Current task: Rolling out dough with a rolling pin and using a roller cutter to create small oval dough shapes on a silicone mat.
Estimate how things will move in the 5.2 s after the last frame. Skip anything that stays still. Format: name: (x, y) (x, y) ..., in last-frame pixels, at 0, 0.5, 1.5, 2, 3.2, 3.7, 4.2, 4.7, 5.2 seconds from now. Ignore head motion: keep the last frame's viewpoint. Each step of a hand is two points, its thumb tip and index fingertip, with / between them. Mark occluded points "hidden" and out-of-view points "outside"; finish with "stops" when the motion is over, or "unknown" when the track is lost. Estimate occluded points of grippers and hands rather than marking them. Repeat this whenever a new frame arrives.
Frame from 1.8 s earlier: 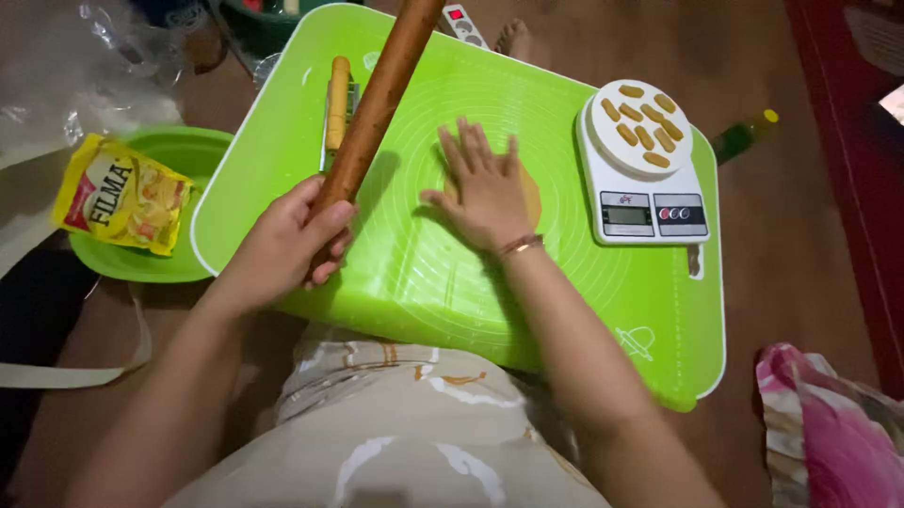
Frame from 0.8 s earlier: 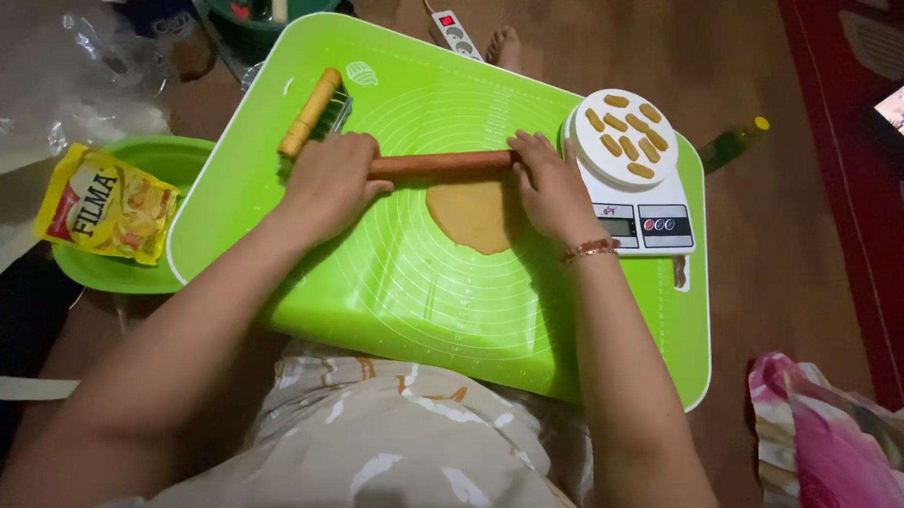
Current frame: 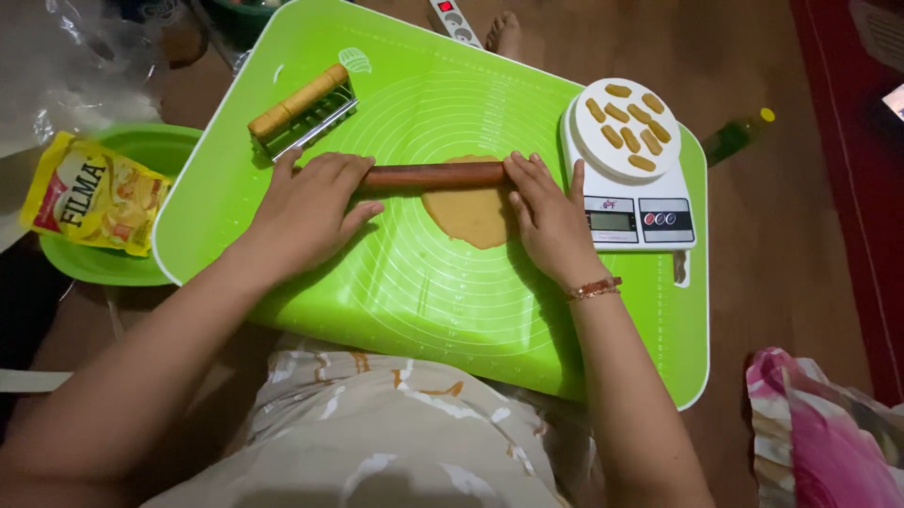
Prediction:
wooden rolling pin: (421, 176) (426, 191) (423, 224) (425, 237) (431, 279) (423, 261) (417, 213) (423, 237) (417, 246)
left hand: (377, 210)/(366, 160) (379, 238)/(368, 182) (388, 270)/(382, 211) (385, 283)/(386, 226) (370, 298)/(396, 268) (386, 283)/(394, 250) (380, 238)/(391, 199) (370, 254)/(383, 218) (372, 271)/(389, 232)
right hand: (516, 198)/(508, 161) (502, 215)/(506, 174) (501, 245)/(506, 206) (521, 280)/(508, 233) (523, 298)/(514, 275) (538, 278)/(521, 244) (526, 258)/(497, 202) (541, 299)/(503, 265) (536, 300)/(524, 253)

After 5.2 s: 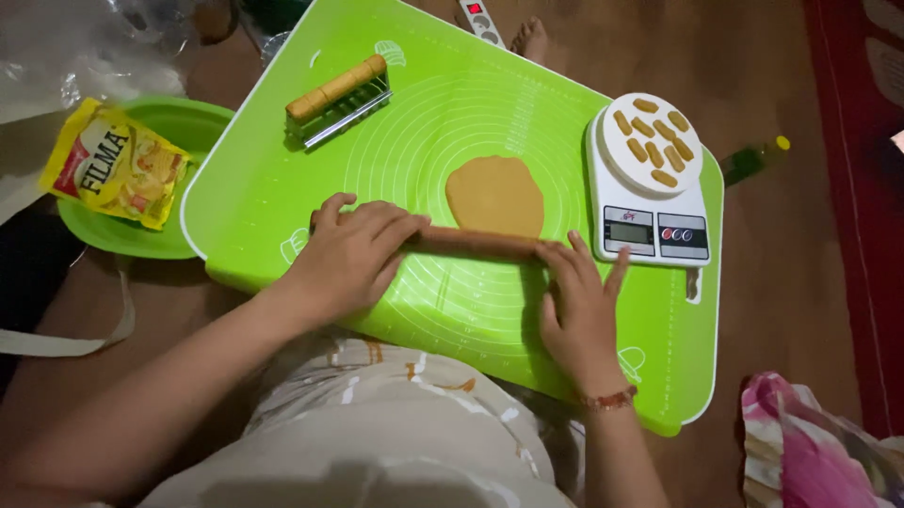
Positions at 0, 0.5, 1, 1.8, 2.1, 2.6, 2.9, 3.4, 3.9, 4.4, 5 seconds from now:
wooden rolling pin: (441, 240) (432, 271) (445, 179) (436, 196) (439, 194) (438, 219) (438, 209) (437, 180) (434, 204) (435, 219) (434, 206)
left hand: (396, 261)/(417, 223) (391, 282)/(412, 261) (410, 187)/(427, 158) (415, 207)/(428, 169) (418, 217)/(430, 178) (403, 247)/(425, 218) (411, 216)/(425, 191) (427, 140)/(432, 129) (414, 212)/(423, 187) (390, 229)/(408, 194) (403, 214)/(418, 186)
right hand: (552, 301)/(544, 254) (544, 310)/(546, 274) (541, 214)/(528, 190) (519, 217)/(516, 182) (516, 238)/(517, 192) (508, 289)/(514, 237) (506, 256)/(517, 207) (508, 178)/(520, 145) (496, 261)/(512, 206) (544, 272)/(552, 233) (524, 220)/(521, 191)

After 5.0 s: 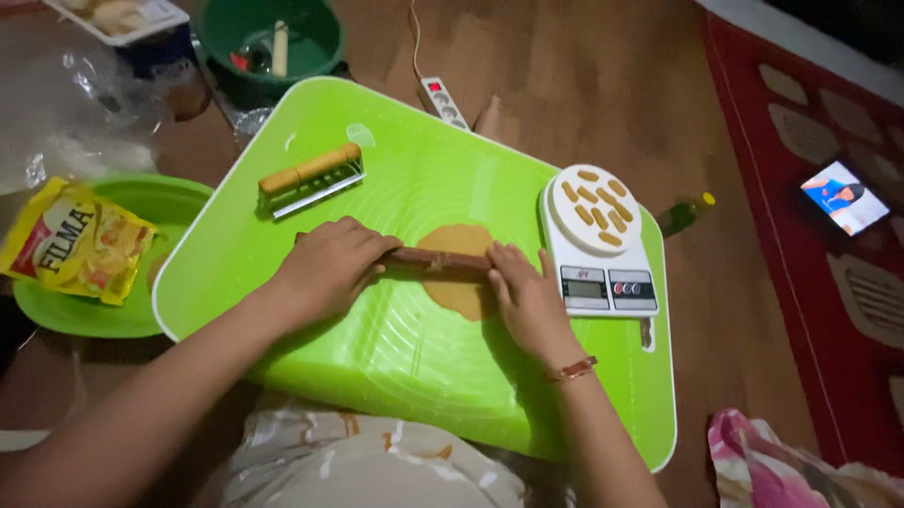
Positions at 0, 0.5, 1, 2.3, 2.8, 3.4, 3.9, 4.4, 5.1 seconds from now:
wooden rolling pin: (412, 260) (406, 226) (413, 208) (416, 239) (421, 217) (430, 180) (418, 156) (422, 170) (488, 250)
metal roller cutter with wooden handle: (312, 181) (312, 181) (310, 154) (313, 162) stops
left hand: (382, 269)/(396, 242) (394, 202)/(410, 173) (394, 169)/(401, 155) (401, 238)/(411, 219) (409, 180)/(413, 171) (407, 151)/(405, 168) (392, 156)/(404, 182) (397, 162)/(403, 193) (468, 241)/(492, 238)
right hand: (498, 269)/(495, 242) (476, 219)/(493, 187) (470, 193)/(487, 167) (473, 282)/(487, 230) (476, 215)/(487, 184) (458, 269)/(474, 219) (435, 252)/(449, 206) (444, 252)/(451, 203) (507, 337)/(527, 291)

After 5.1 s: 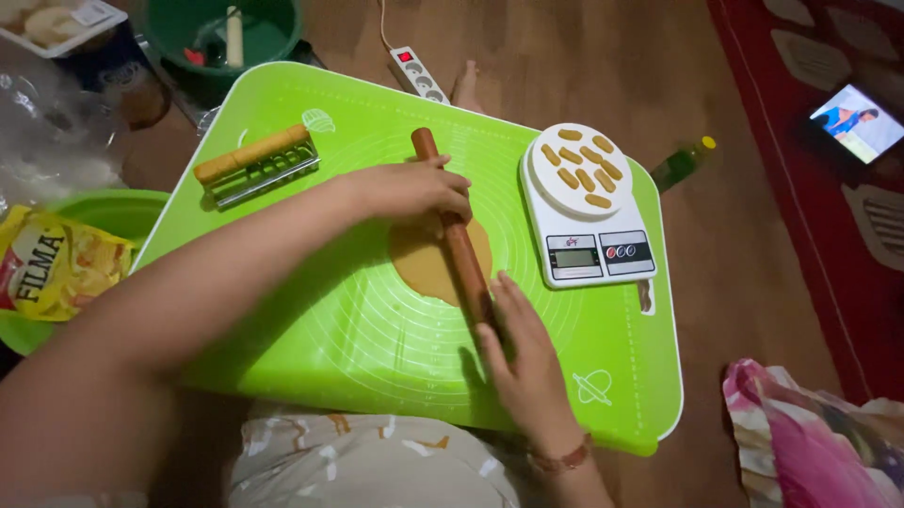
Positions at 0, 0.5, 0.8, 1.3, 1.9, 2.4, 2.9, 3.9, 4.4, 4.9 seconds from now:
wooden rolling pin: (456, 237) (465, 232) (471, 239) (459, 236) (491, 239) (493, 233) (508, 162) (431, 137) (456, 152) (416, 132)
left hand: (437, 230)/(462, 223) (506, 222)/(524, 188) (525, 224)/(540, 173) (483, 221)/(500, 174) (553, 197)/(559, 139) (460, 193)/(487, 191) (448, 139)/(453, 113) (377, 214)/(386, 204) (403, 230)/(406, 210) (390, 213)/(382, 187)
right hand: (484, 328)/(499, 277) (484, 309)/(499, 260) (493, 308)/(506, 265) (443, 330)/(472, 272) (531, 300)/(539, 264) (524, 303)/(535, 274) (579, 295)/(576, 261) (463, 151)/(458, 126) (484, 159)/(485, 145) (408, 188)/(408, 177)

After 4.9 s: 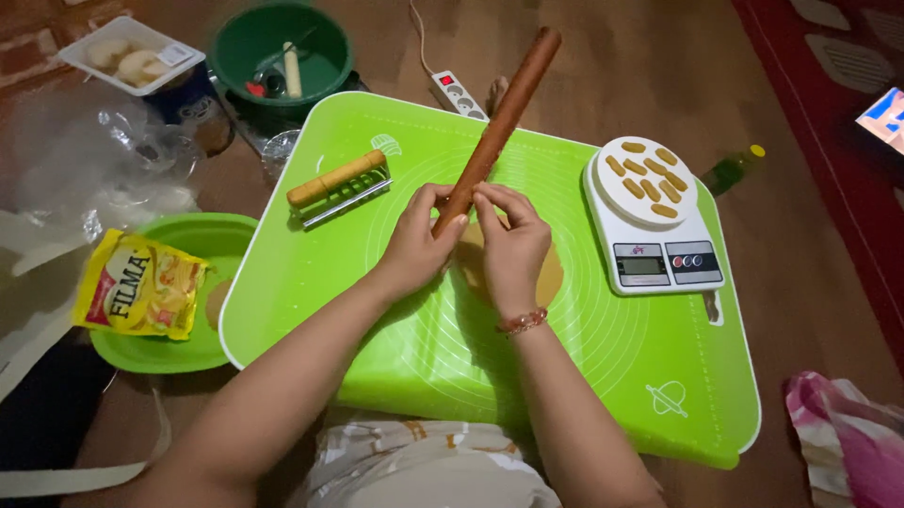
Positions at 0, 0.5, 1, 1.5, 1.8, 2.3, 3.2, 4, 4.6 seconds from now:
wooden rolling pin: (490, 145) (441, 112) (446, 125) (447, 124) (453, 124) (453, 130) (460, 129) (456, 133) (481, 155)
left hand: (464, 223)/(456, 198) (429, 198)/(412, 170) (428, 198)/(412, 171) (426, 199)/(410, 169) (426, 202)/(413, 170) (428, 202)/(414, 172) (429, 201)/(416, 172) (427, 205)/(415, 176) (421, 209)/(425, 166)
right hand: (485, 198)/(484, 188) (543, 238)/(545, 229) (566, 259)/(565, 253) (536, 299)/(549, 262) (536, 283)/(547, 247) (531, 280)/(544, 236) (528, 306)/(546, 255) (526, 276)/(535, 232) (654, 262)/(716, 212)

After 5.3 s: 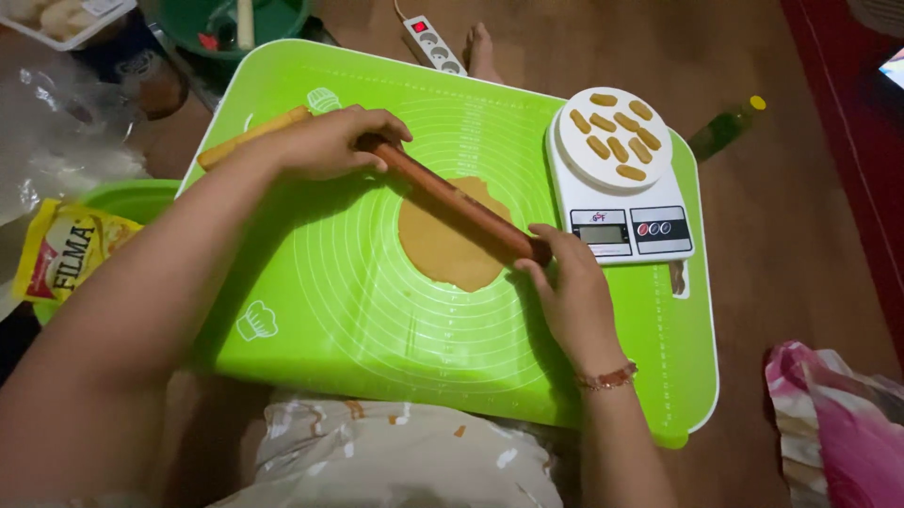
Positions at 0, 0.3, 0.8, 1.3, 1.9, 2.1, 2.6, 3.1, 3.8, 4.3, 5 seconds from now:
wooden rolling pin: (449, 196) (451, 189) (460, 181) (470, 176) (463, 183) (455, 192) (439, 200) (484, 76) (470, 113) (466, 116) (420, 96)
left hand: (384, 170)/(407, 138) (393, 152)/(411, 125) (423, 121)/(438, 77) (451, 93)/(436, 59) (425, 149)/(439, 138) (400, 166)/(419, 151) (392, 169)/(409, 159) (409, 144)/(418, 136) (408, 172)/(445, 195) (409, 170)/(434, 195) (384, 152)/(417, 168)
right hand: (521, 264)/(535, 229) (523, 243)/(531, 223) (542, 220)/(537, 208) (530, 220)/(536, 202) (513, 244)/(522, 212) (502, 249)/(512, 230) (515, 232)/(522, 207) (655, 180)/(676, 146) (497, 130)/(485, 117) (485, 135)/(483, 124) (474, 189)/(465, 169)

